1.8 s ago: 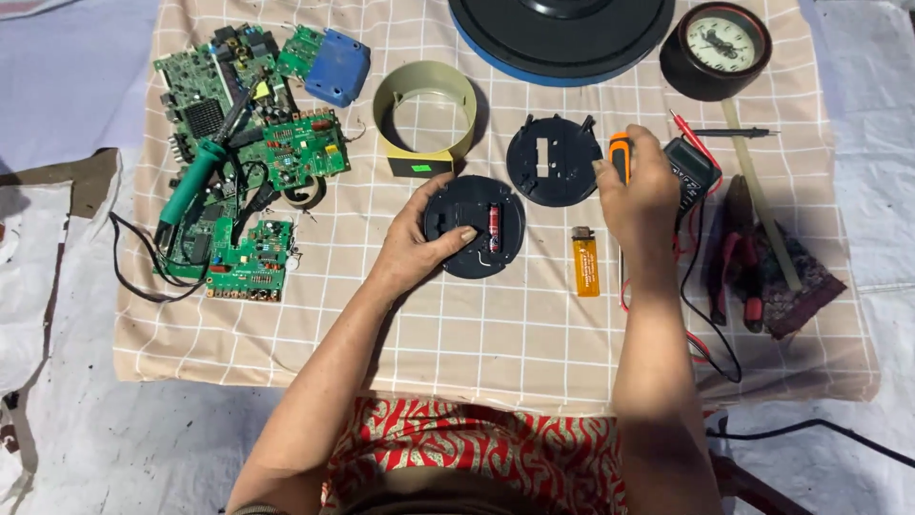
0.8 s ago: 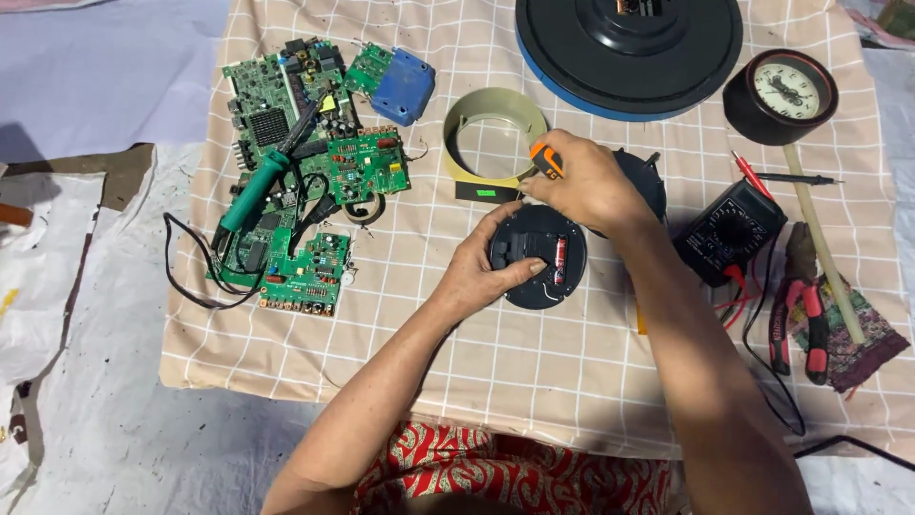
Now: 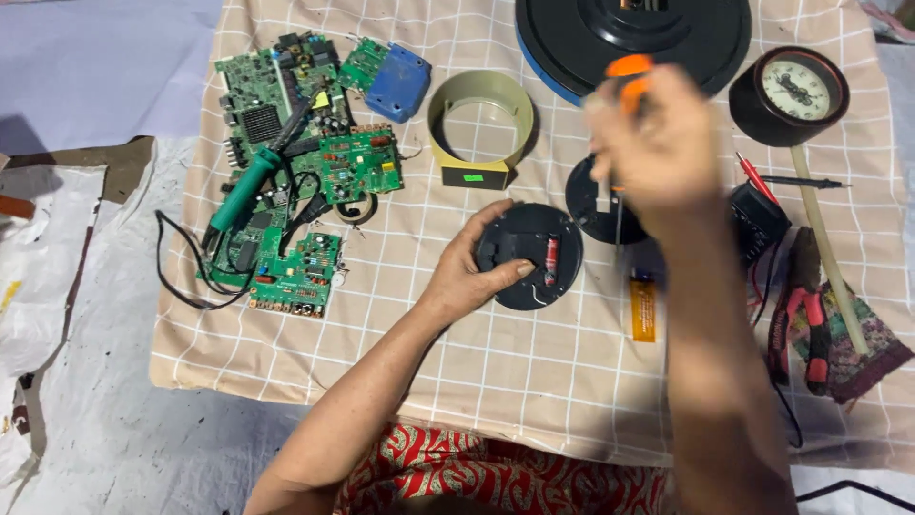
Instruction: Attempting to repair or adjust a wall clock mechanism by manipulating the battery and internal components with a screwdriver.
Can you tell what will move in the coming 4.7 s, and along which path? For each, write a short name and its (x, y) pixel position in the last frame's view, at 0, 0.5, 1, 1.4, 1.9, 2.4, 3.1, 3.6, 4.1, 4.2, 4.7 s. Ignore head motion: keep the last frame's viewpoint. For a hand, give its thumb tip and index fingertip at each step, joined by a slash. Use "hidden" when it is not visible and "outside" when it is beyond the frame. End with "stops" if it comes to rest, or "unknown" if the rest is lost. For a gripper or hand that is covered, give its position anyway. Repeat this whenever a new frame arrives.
round black clock mechanism with red battery: (530, 256) (533, 236) (541, 195) (533, 192) (536, 189) (539, 194) stops
orange and black screwdriver: (622, 157) (852, 206) (786, 229) (734, 219) (708, 221) (693, 211) (654, 219) (650, 223) (657, 219) (661, 215) (667, 216)
left hand: (524, 272)/(510, 206) (528, 248)/(502, 181) (534, 207)/(508, 144) (520, 204)/(493, 144) (524, 200)/(497, 143) (526, 206)/(502, 146) (526, 207)/(502, 150) stops
right hand: (594, 118)/(605, 99) outside (902, 234)/outside (823, 207)/(848, 174) (763, 214)/(824, 174) (729, 215)/(785, 166) (692, 272)/(739, 196) (688, 283)/(751, 219) (708, 282)/(770, 207) (709, 265)/(777, 201) (705, 239)/(782, 198)

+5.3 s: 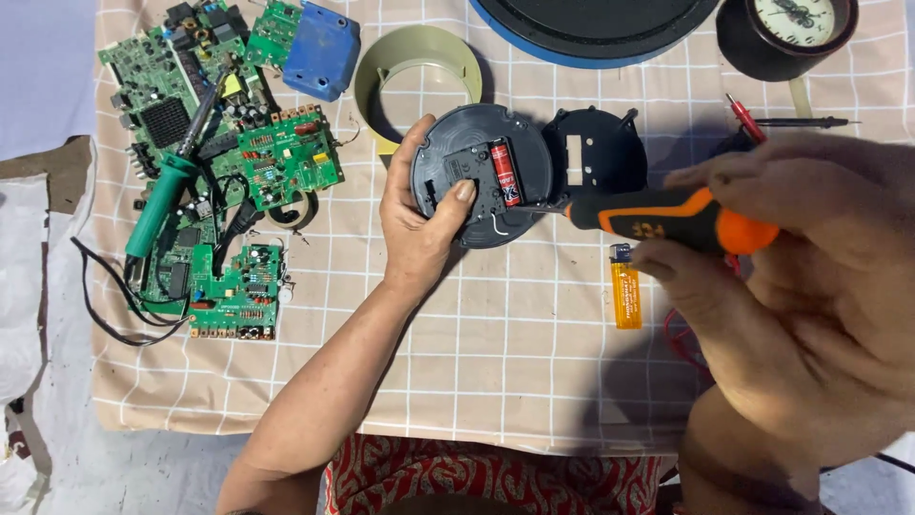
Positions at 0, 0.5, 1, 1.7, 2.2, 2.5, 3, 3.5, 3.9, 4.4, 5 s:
round black clock mechanism with red battery: (482, 175) (483, 176) (495, 183) (497, 183) (499, 186) (497, 186) (499, 187) (499, 186) (503, 188) stops
orange and black screwdriver: (609, 212) (658, 209) (643, 213) (658, 205) (661, 195) (652, 201) (667, 181) (651, 200) (649, 218) (659, 206) (699, 183)
left hand: (467, 190)/(430, 122) (470, 193)/(431, 123) (481, 199)/(445, 128) (483, 200)/(448, 128) (486, 202)/(451, 127) (486, 202)/(451, 128) (487, 203)/(452, 129) (485, 203)/(451, 128) (488, 206)/(457, 131) (489, 207)/(457, 130) (495, 209)/(463, 128)
right hand: (651, 245)/(759, 186) (745, 240)/(827, 190) (730, 249)/(813, 203) (705, 238)/(741, 142) (698, 217)/(818, 114) (693, 248)/(787, 111) (727, 207)/(844, 101) (669, 220)/(789, 113) (681, 263)/(738, 152) (661, 233)/(755, 150) (721, 184)/(768, 136)

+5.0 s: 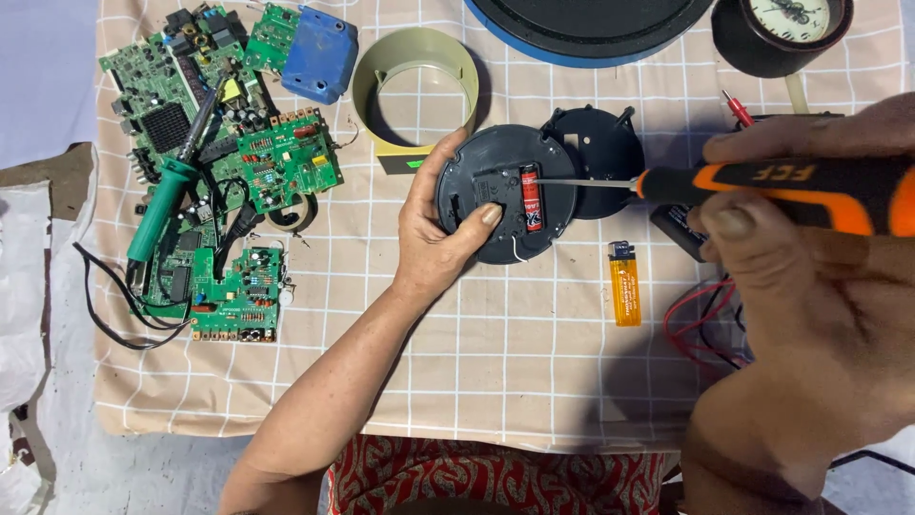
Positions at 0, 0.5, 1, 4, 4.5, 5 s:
orange and black screwdriver: (693, 185) (663, 201) (700, 189) (728, 228) (690, 208) (686, 211)
right hand: (715, 185)/(760, 137) (684, 216)/(757, 137) (721, 207)/(781, 130) (793, 259)/(841, 227) (725, 222)/(783, 206) (706, 216)/(797, 189)

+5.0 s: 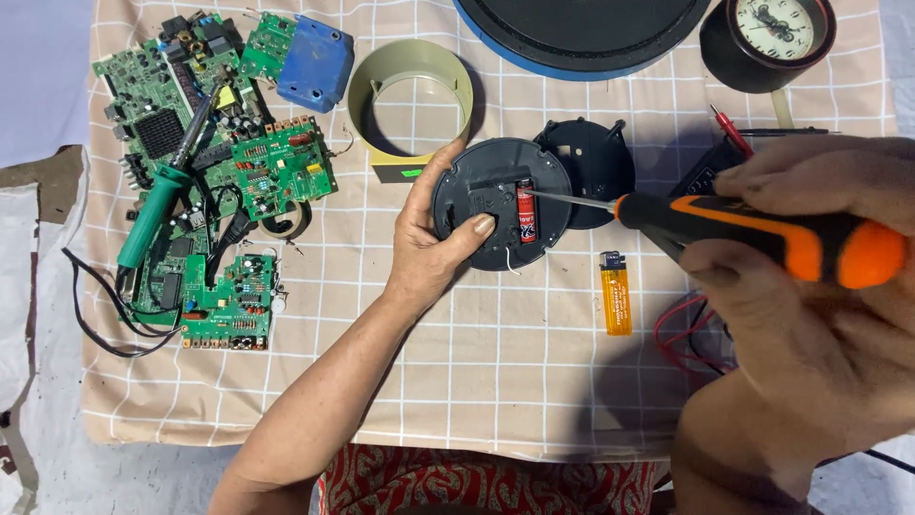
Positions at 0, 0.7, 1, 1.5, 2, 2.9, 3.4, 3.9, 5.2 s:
round black clock mechanism with red battery: (500, 203) (504, 205) (499, 201) (494, 194) (493, 190) (484, 191) (485, 188) (480, 185) (476, 183)
orange and black screwdriver: (672, 219) (663, 208) (658, 199) (661, 206) (657, 229) (644, 229) (620, 241) (651, 240) (668, 248)
left hand: (487, 227)/(459, 144) (489, 226)/(461, 144) (483, 221)/(454, 141) (481, 216)/(447, 138) (477, 213)/(443, 137) (469, 208)/(433, 136) (470, 208)/(433, 136) (466, 204)/(427, 134) (461, 202)/(421, 131)
right hand: (690, 224)/(776, 199) (669, 228)/(785, 184) (695, 244)/(788, 186) (708, 255)/(774, 200) (699, 260)/(770, 214) (661, 251)/(765, 197) (650, 276)/(710, 210) (687, 292)/(757, 212) (792, 295)/(736, 261)

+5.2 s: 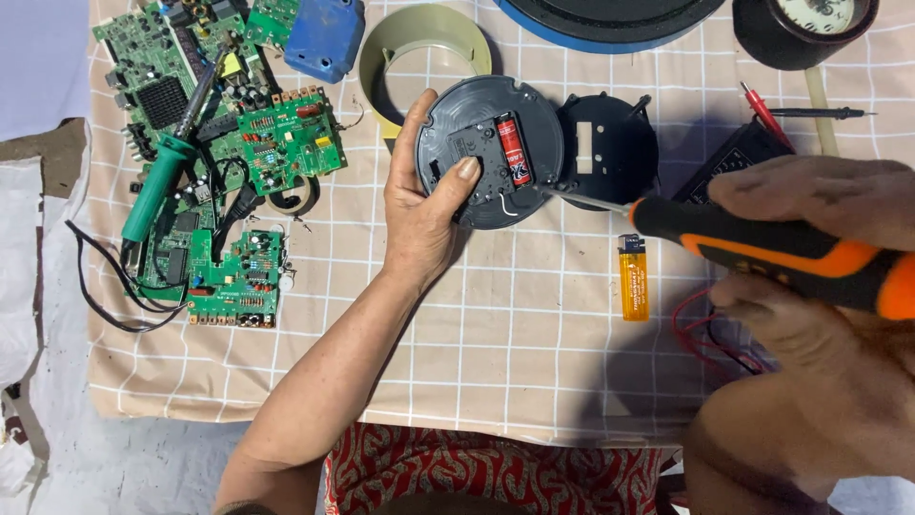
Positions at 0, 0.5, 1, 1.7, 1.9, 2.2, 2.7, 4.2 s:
round black clock mechanism with red battery: (490, 152) (496, 155) (495, 154) (495, 160) (500, 162) (499, 164) (500, 163) (511, 173)
orange and black screwdriver: (689, 226) (670, 223) (640, 230) (685, 235) (667, 231) (634, 246) (614, 258) (641, 236)
left hand: (475, 172)/(432, 94) (477, 176)/(437, 98) (480, 175)/(439, 98) (479, 180)/(440, 101) (483, 181)/(446, 102) (482, 182)/(445, 103) (484, 182)/(445, 102) (492, 193)/(459, 111)
right hand: (819, 277)/(762, 241) (708, 289)/(714, 237) (667, 292)/(715, 228) (744, 297)/(741, 260) (714, 290)/(745, 220) (674, 322)/(714, 256) (630, 361)/(718, 261) (641, 322)/(737, 239)

